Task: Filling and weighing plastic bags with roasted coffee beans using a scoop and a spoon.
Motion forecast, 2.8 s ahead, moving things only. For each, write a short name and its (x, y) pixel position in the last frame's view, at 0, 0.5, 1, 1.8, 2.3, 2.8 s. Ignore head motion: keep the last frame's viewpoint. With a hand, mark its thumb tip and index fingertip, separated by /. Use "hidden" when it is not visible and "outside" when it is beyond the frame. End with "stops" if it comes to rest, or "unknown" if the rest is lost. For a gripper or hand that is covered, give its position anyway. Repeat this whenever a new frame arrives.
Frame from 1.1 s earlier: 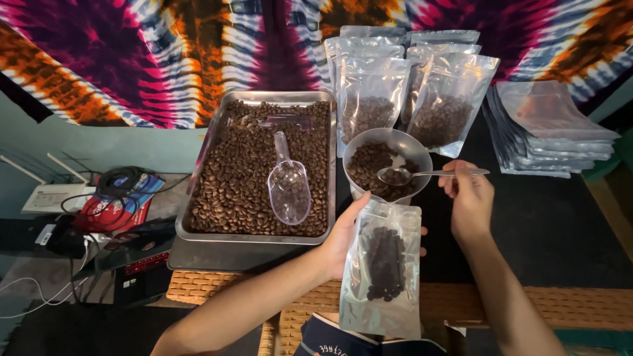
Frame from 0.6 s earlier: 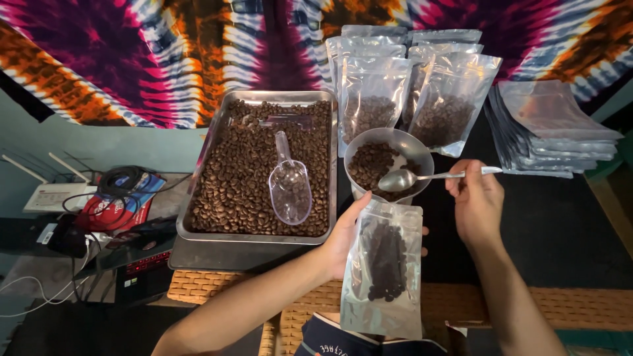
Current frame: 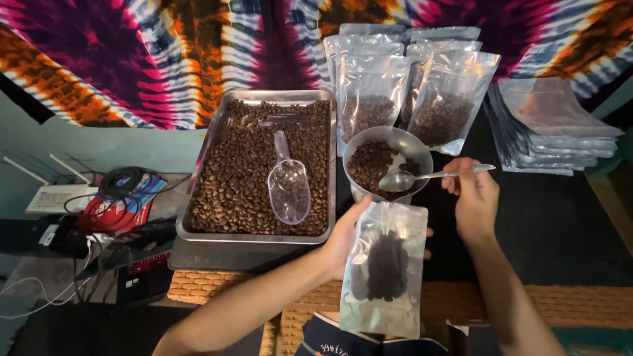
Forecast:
right hand: (467, 158)/(444, 172) (456, 161)/(437, 167) (465, 158)/(446, 165) (466, 160)/(446, 168) (457, 159)/(439, 169) (450, 163)/(438, 172)

